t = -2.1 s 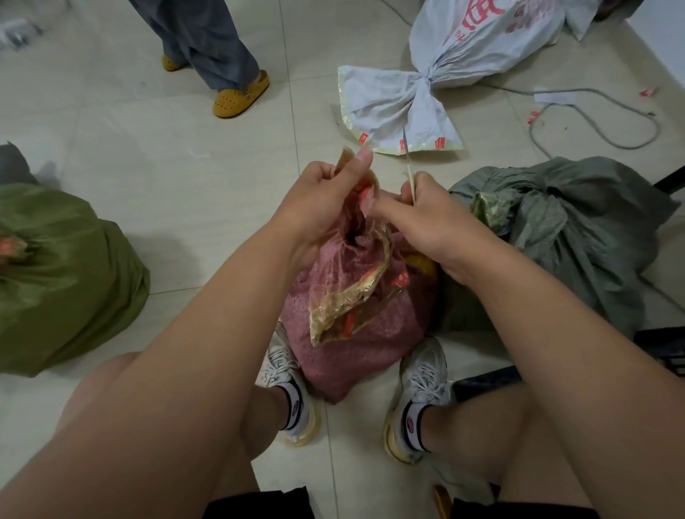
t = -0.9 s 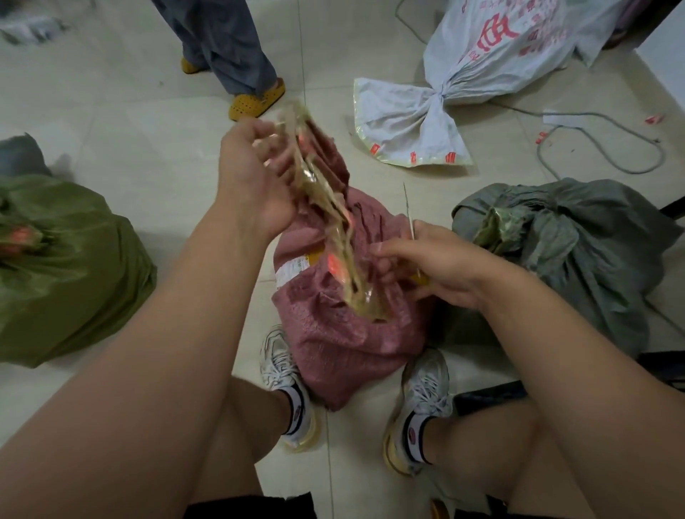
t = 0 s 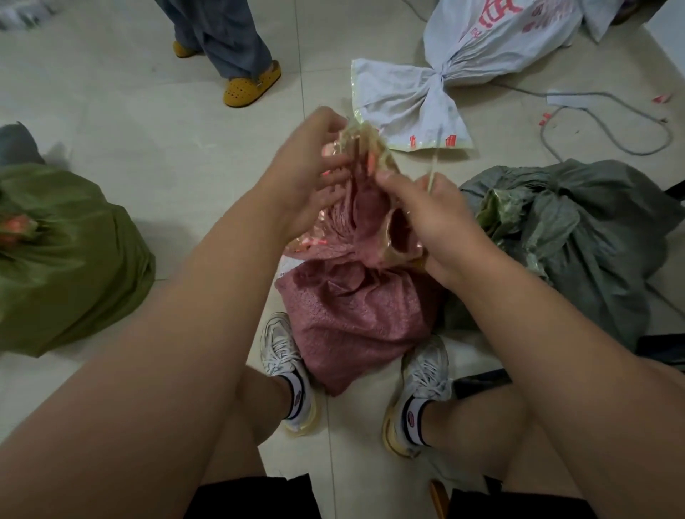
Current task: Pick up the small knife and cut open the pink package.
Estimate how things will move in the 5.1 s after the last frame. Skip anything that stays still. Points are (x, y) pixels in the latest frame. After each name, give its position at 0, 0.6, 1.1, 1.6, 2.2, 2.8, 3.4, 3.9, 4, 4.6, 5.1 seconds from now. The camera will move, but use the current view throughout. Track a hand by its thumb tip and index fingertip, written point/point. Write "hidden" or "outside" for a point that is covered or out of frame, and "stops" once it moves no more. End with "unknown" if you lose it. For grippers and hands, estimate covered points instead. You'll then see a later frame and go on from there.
pink woven sack: (359, 284) (370, 284) (364, 283) (352, 275) (354, 280) (362, 266) (364, 277) (365, 274) (365, 273) (369, 272) (373, 274)
small knife with pale handle: (432, 177) (449, 158) (437, 153) (408, 225) (454, 176) (530, 92) (463, 132) (427, 144) (416, 144) (413, 174) (399, 175)
left hand: (350, 130)/(359, 141) (387, 202)/(395, 160) (355, 179)/(380, 131) (316, 131)/(313, 144) (289, 202)/(322, 168) (293, 176)/(303, 158) (381, 189)/(373, 152) (349, 184)/(353, 170) (332, 190)/(348, 179) (353, 179)/(354, 170) (363, 185)/(360, 164)
right hand: (364, 165)/(387, 190) (416, 160)/(414, 177) (398, 188)/(407, 183) (360, 234)/(397, 238) (403, 191)/(421, 186) (481, 125)/(493, 122) (413, 160)/(409, 158) (401, 166)/(417, 179) (411, 161)/(418, 169) (424, 175)/(403, 165) (403, 166)/(399, 169)

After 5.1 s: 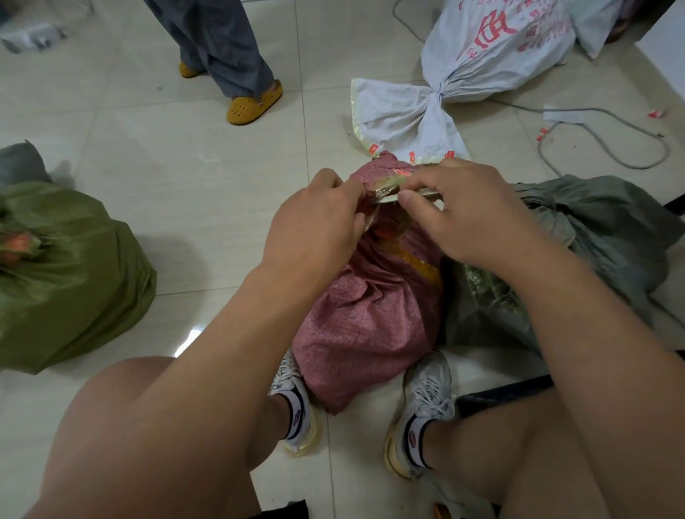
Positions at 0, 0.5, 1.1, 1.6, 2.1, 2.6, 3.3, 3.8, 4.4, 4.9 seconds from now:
pink woven sack: (371, 294) (369, 293) (368, 291) (366, 292) (364, 292) (363, 291) (362, 291) (362, 293) (356, 292) (356, 291)
small knife with pale handle: (396, 197) (401, 195) (409, 189) (417, 180) (403, 187) (414, 179) (406, 182) (400, 190) (408, 184) (403, 189)
left hand: (361, 206)/(358, 185) (358, 205)/(357, 185) (360, 208)/(358, 186) (357, 210)/(357, 187) (360, 220)/(357, 194) (357, 225)/(350, 197) (362, 225)/(353, 194) (360, 231)/(352, 195) (342, 229)/(346, 200) (325, 232)/(326, 203)
right hand: (400, 189)/(396, 191) (402, 185)/(409, 186) (403, 181)/(406, 186) (396, 179)/(411, 184) (380, 187)/(395, 193) (412, 171)/(429, 181) (399, 172)/(418, 183) (381, 190)/(399, 195) (402, 177)/(419, 187) (400, 178)/(421, 190)

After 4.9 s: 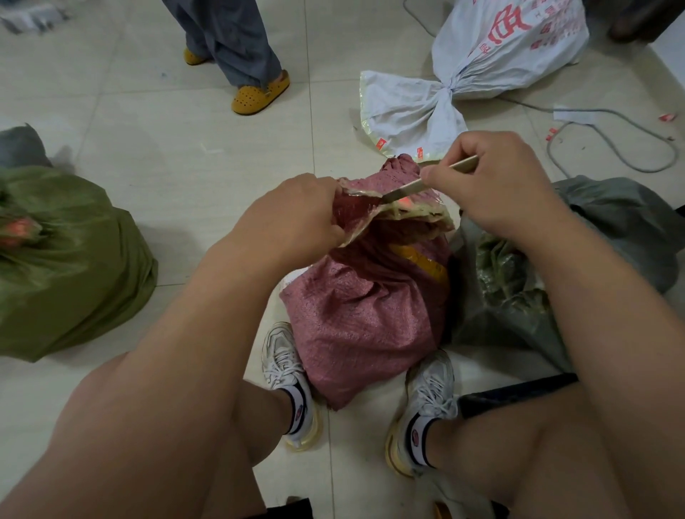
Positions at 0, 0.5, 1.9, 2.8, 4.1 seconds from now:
pink woven sack: (369, 287) (368, 285) (372, 300) (373, 298) (372, 304)
small knife with pale handle: (423, 183) (416, 180) (430, 157) (410, 197) (411, 213)
left hand: (339, 225)/(340, 195) (323, 224)/(328, 197) (388, 223)/(377, 190) (381, 215)/(374, 172) (400, 224)/(367, 174)
right hand: (420, 171)/(442, 184) (416, 165)/(422, 179) (428, 145)/(428, 167) (418, 204)/(408, 212) (412, 210)/(417, 216)

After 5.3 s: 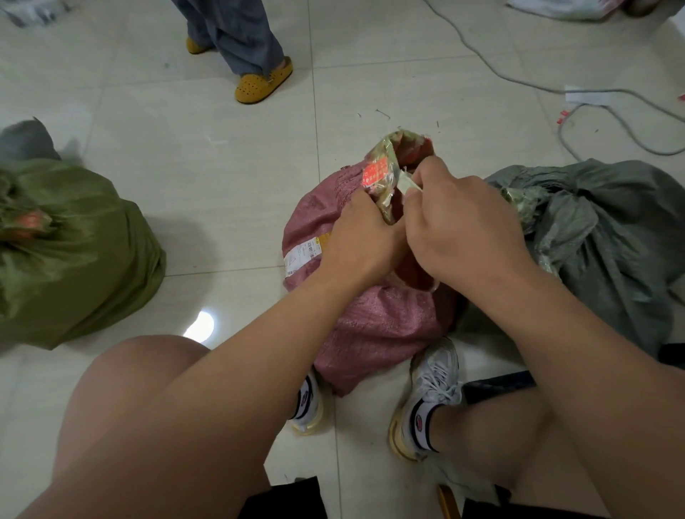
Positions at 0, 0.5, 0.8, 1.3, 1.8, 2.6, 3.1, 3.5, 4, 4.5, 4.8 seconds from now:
pink woven sack: (372, 294) (373, 290) (367, 286) (364, 285) (374, 286) (380, 282) (377, 278) (379, 277) (381, 281) (378, 274) (370, 276)
small knife with pale handle: (407, 184) (406, 183) (404, 187) (429, 158) (424, 166) (408, 187) (442, 186) (428, 174) (424, 202) (421, 169) (402, 176)
left hand: (414, 206)/(386, 209) (369, 216)/(364, 225) (361, 211)/(355, 222) (365, 215)/(364, 227) (397, 175)/(420, 201) (383, 180)/(374, 197) (345, 182)/(345, 196) (372, 210)/(372, 209) (382, 202)/(345, 219) (313, 204)/(344, 192) (336, 189)/(337, 214)
right hand: (413, 186)/(419, 179) (414, 181)/(417, 184) (415, 179)/(416, 191) (428, 162)/(431, 166) (396, 166)/(381, 189) (406, 205)/(420, 225) (437, 203)/(436, 215) (419, 189)/(412, 199) (428, 208)/(436, 225) (408, 182)/(422, 195) (370, 210)/(403, 210)

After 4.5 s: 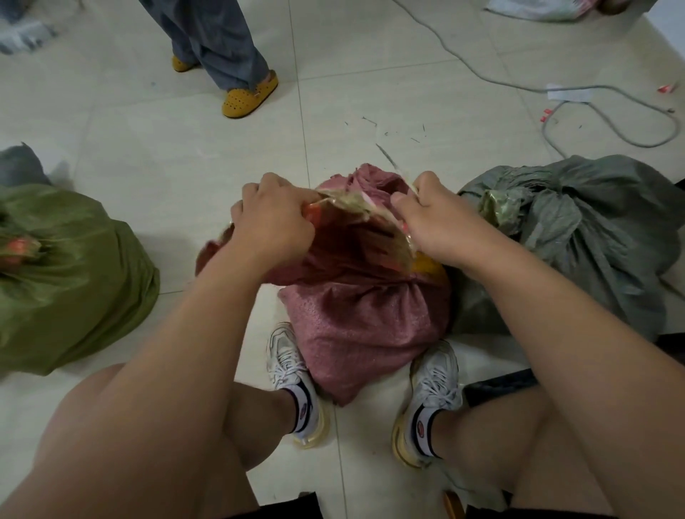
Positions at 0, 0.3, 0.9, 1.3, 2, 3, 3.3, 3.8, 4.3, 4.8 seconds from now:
pink woven sack: (366, 284) (358, 287) (353, 286) (359, 289) (358, 293) (353, 291) (353, 293) (355, 289) (350, 284) (355, 282)
small knife with pale handle: (402, 178) (383, 187) (408, 156) (393, 202) (383, 214) (387, 225) (388, 225) (401, 194) (382, 201) (411, 152)
left hand: (298, 218)/(329, 204) (318, 203)/(322, 226) (351, 216)/(318, 229) (350, 215)/(341, 225) (345, 220)/(344, 211) (341, 224)/(342, 212) (336, 217)/(347, 203) (305, 202)/(327, 213) (308, 189)/(294, 198) (356, 203)/(331, 179)
right hand: (390, 192)/(405, 203) (354, 221)/(386, 220) (401, 172)/(413, 195) (396, 197)/(418, 234) (388, 217)/(397, 220) (399, 221)/(412, 226) (398, 221)/(405, 226) (382, 212)/(399, 225) (373, 242)/(391, 222) (389, 209)/(415, 185)

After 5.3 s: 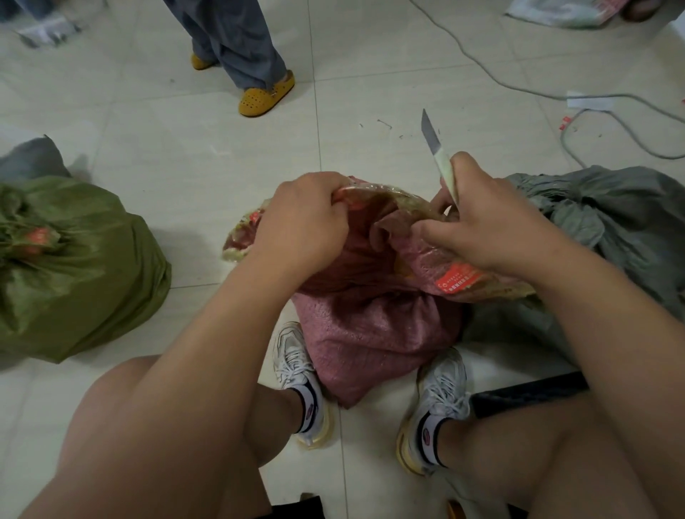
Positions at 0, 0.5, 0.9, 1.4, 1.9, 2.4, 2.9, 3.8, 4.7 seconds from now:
small knife with pale handle: (442, 161) (446, 163) (426, 180) (441, 161) (413, 204) (400, 206) (398, 204) (378, 214) (377, 223)
left hand: (337, 197)/(351, 197) (373, 209)/(364, 224) (292, 186)/(300, 206) (337, 182)/(321, 189) (371, 217)/(364, 203) (381, 220)/(377, 194) (365, 222)/(378, 195) (364, 220)/(381, 188) (361, 227)/(380, 188)
right hand: (409, 225)/(440, 194) (404, 226)/(442, 199) (415, 242)/(437, 217) (419, 220)/(441, 197) (409, 211)/(426, 225) (408, 208)/(414, 221) (409, 204)/(407, 199) (392, 213)/(379, 200) (391, 222)/(382, 203)

